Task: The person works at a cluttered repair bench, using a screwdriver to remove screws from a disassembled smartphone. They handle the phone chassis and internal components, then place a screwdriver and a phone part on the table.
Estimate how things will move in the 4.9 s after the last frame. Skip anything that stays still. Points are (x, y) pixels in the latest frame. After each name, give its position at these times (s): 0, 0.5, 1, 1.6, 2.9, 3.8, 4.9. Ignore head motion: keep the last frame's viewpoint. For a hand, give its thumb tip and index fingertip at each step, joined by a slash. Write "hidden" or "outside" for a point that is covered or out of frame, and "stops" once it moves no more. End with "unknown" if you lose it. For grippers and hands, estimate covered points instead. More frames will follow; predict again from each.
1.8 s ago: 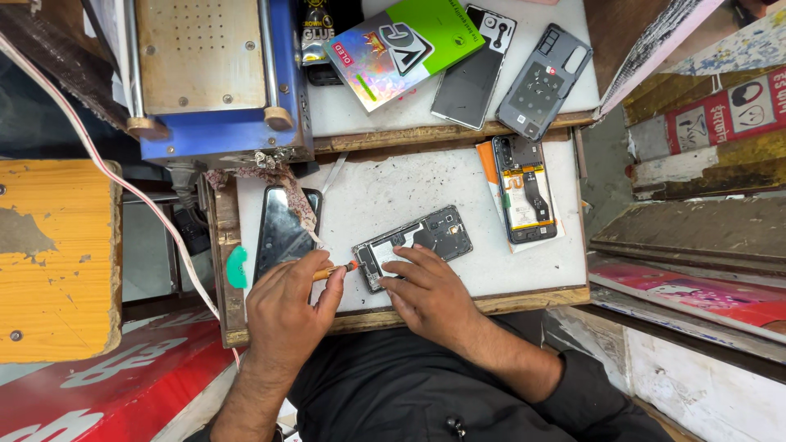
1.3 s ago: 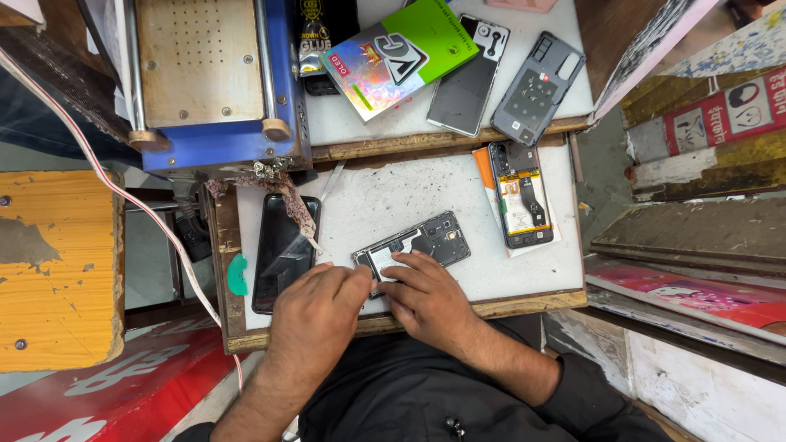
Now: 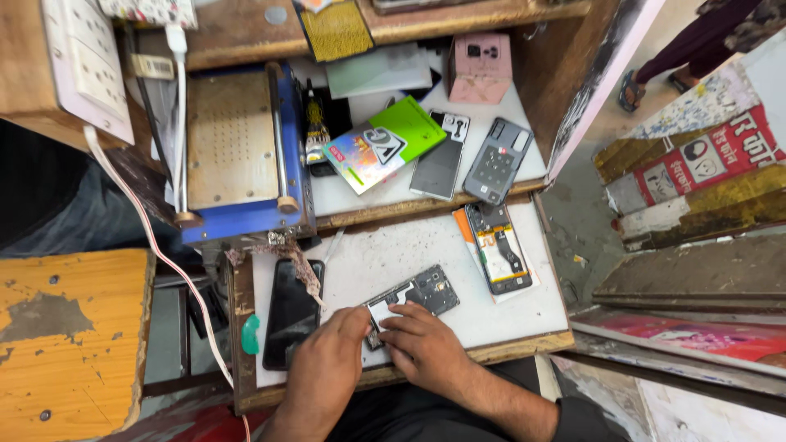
orange precision screwdriver: hidden (345, 319) (344, 322) hidden (329, 337) (334, 332) hidden
left hand: (358, 334)/(364, 319) (351, 321)/(336, 297) (352, 322)/(336, 304) (356, 336)/(363, 314) (339, 334)/(324, 321) (347, 329)/(331, 314) (369, 331)/(368, 318)
right hand: (392, 349)/(383, 338) (387, 347)/(378, 335) (378, 338)/(365, 312) (378, 335)/(365, 312) (375, 329)/(367, 317) (444, 206)/(446, 201) (423, 283)/(410, 274)

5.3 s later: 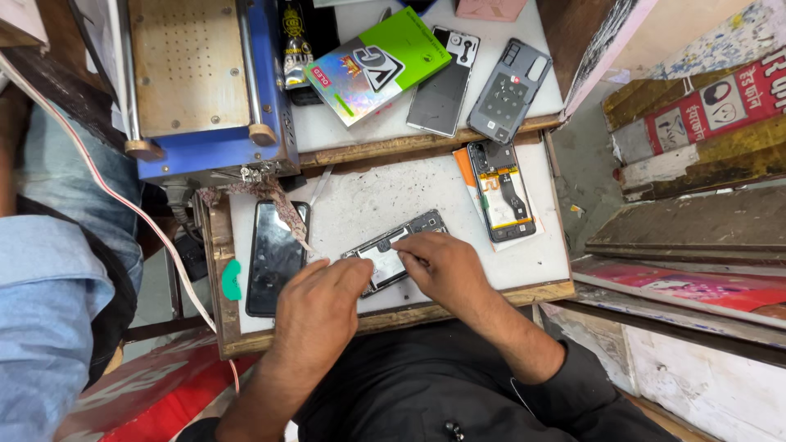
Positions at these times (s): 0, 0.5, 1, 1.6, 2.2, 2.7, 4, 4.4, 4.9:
orange precision screwdriver: hidden hidden hidden hidden (329, 272) (323, 284) (330, 286) stops
left hand: (356, 275)/(366, 259) (352, 281)/(359, 264) (361, 273)/(347, 257) (360, 271)/(346, 249) (349, 264)/(327, 252) (343, 278)/(320, 266) (346, 282)/(325, 267) (346, 281)/(326, 271) (354, 296)/(350, 277)
right hand: (403, 257)/(396, 247) (405, 210)/(401, 207) (391, 218)/(391, 212) (441, 112)/(451, 113) (373, 279)/(365, 264) (368, 276)/(365, 263) (450, 98)/(447, 94) (403, 245)/(393, 238) (381, 441)/outside

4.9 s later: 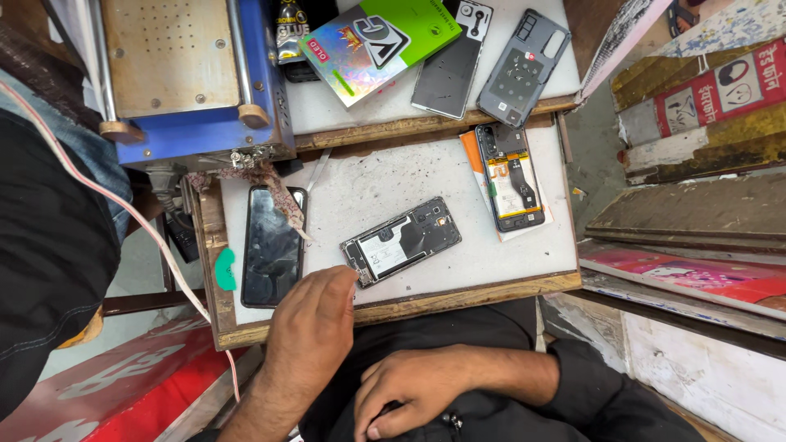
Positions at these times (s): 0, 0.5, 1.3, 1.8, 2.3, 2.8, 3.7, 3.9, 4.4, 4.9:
orange precision screwdriver: (328, 281) (328, 283) (326, 278) (330, 284) (329, 285) (332, 283) (346, 273) hidden hidden hidden
left hand: (351, 290)/(347, 272) (342, 277)/(322, 264) (337, 276)/(315, 264) (345, 278)/(324, 266) (342, 281)/(322, 271) (346, 281)/(327, 267) (351, 278)/(338, 263) (365, 276)/(347, 261) (361, 284)/(351, 272) (359, 277)/(342, 262)
right hand: (379, 436)/(367, 439) (360, 419)/(344, 432) (393, 291)/(379, 278) (393, 293)/(377, 279) (393, 293)/(378, 280) (393, 292)/(378, 278) (391, 289)/(383, 273) (389, 285)/(378, 270) (374, 282)/(366, 262) (372, 281)/(363, 265)

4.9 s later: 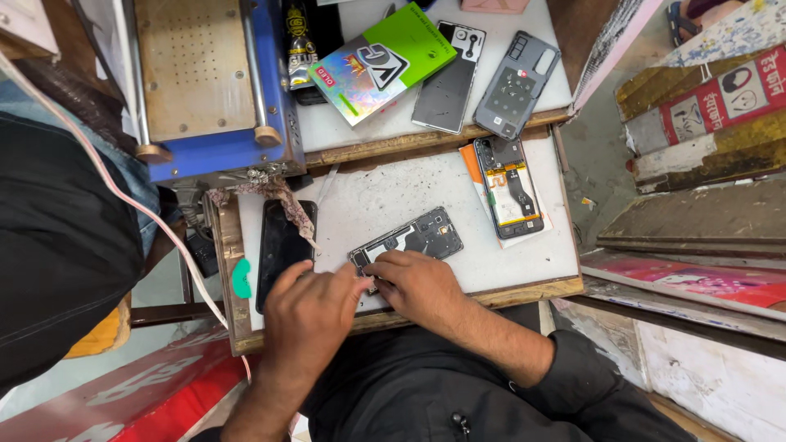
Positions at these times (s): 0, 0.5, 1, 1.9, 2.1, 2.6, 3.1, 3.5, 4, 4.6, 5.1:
orange precision screwdriver: hidden (349, 282) (315, 291) (307, 297) (309, 295) (307, 296) (305, 295) (305, 298) (305, 298) (314, 290) (328, 268)
opened smartphone chassis with white battery: (405, 248) (405, 248) (405, 248) (405, 248) (405, 248) (405, 248) (405, 248) (405, 248) (405, 248) (407, 242) (411, 229)
left hand: (367, 281)/(350, 266) (357, 285)/(342, 271) (332, 290)/(308, 279) (321, 295)/(297, 285) (320, 294)/(297, 283) (316, 294)/(294, 282) (315, 293)/(292, 283) (314, 294)/(290, 285) (314, 297)/(291, 285) (323, 288)/(299, 274) (339, 268)/(315, 249)
right hand: (379, 287)/(371, 271) (375, 284)/(368, 268) (371, 281)/(367, 271) (368, 282)/(362, 268) (371, 284)/(368, 272) (370, 290)/(370, 279) (366, 284)/(361, 272) (379, 252)/(378, 237) (448, 96)/(445, 86) (402, 276)/(384, 239) (383, 282)/(369, 253)

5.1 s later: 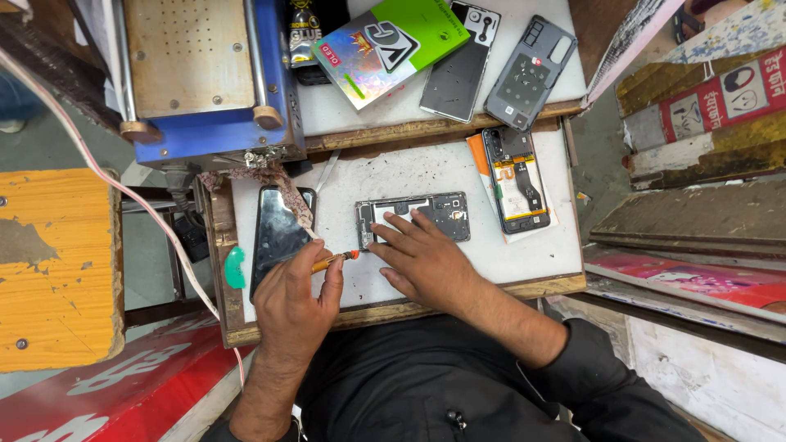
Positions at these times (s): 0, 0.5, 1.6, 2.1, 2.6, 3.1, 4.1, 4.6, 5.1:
orange precision screwdriver: (329, 262) (335, 260) (345, 261) (353, 252) hidden hidden (354, 250) (356, 250) (355, 241)
left hand: (339, 261)/(315, 241) (345, 260)/(328, 240) (348, 267)/(345, 242) (357, 264)/(347, 243) (356, 262)/(364, 249) (360, 264)/(370, 248) (361, 252)/(355, 226) (359, 252)/(350, 227) (355, 255)/(352, 237)
right hand: (383, 275)/(369, 245) (385, 273)/(370, 245) (387, 273)/(372, 247) (387, 275)/(372, 248) (387, 271)/(375, 246) (388, 270)/(376, 246) (387, 266)/(376, 244) (383, 259)/(372, 241) (379, 257)/(371, 240)

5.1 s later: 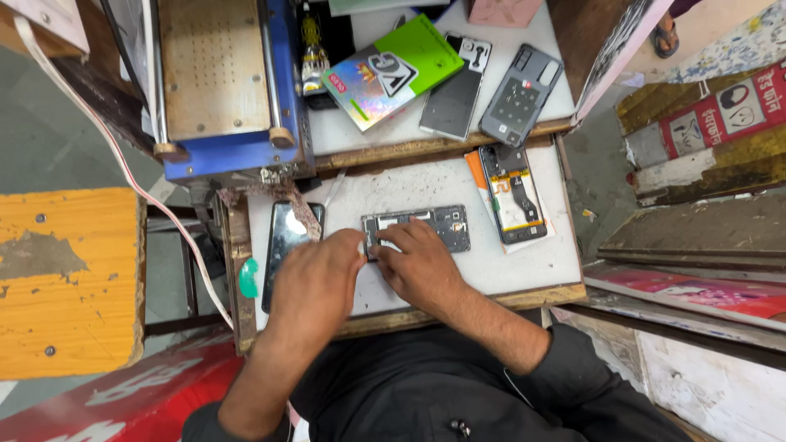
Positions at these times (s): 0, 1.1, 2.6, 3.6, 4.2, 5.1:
orange precision screwdriver: (360, 249) (312, 263) hidden hidden hidden (315, 281)
left hand: (360, 263)/(357, 246) (318, 266)/(290, 252) (381, 268)/(398, 248) (368, 269)/(386, 243) (374, 259)/(369, 241) (317, 280)/(302, 268)
right hand: (383, 266)/(376, 250) (423, 159)/(427, 155) (405, 268)/(397, 248) (393, 269)/(389, 253) (390, 271)/(382, 252) (396, 269)/(386, 251)

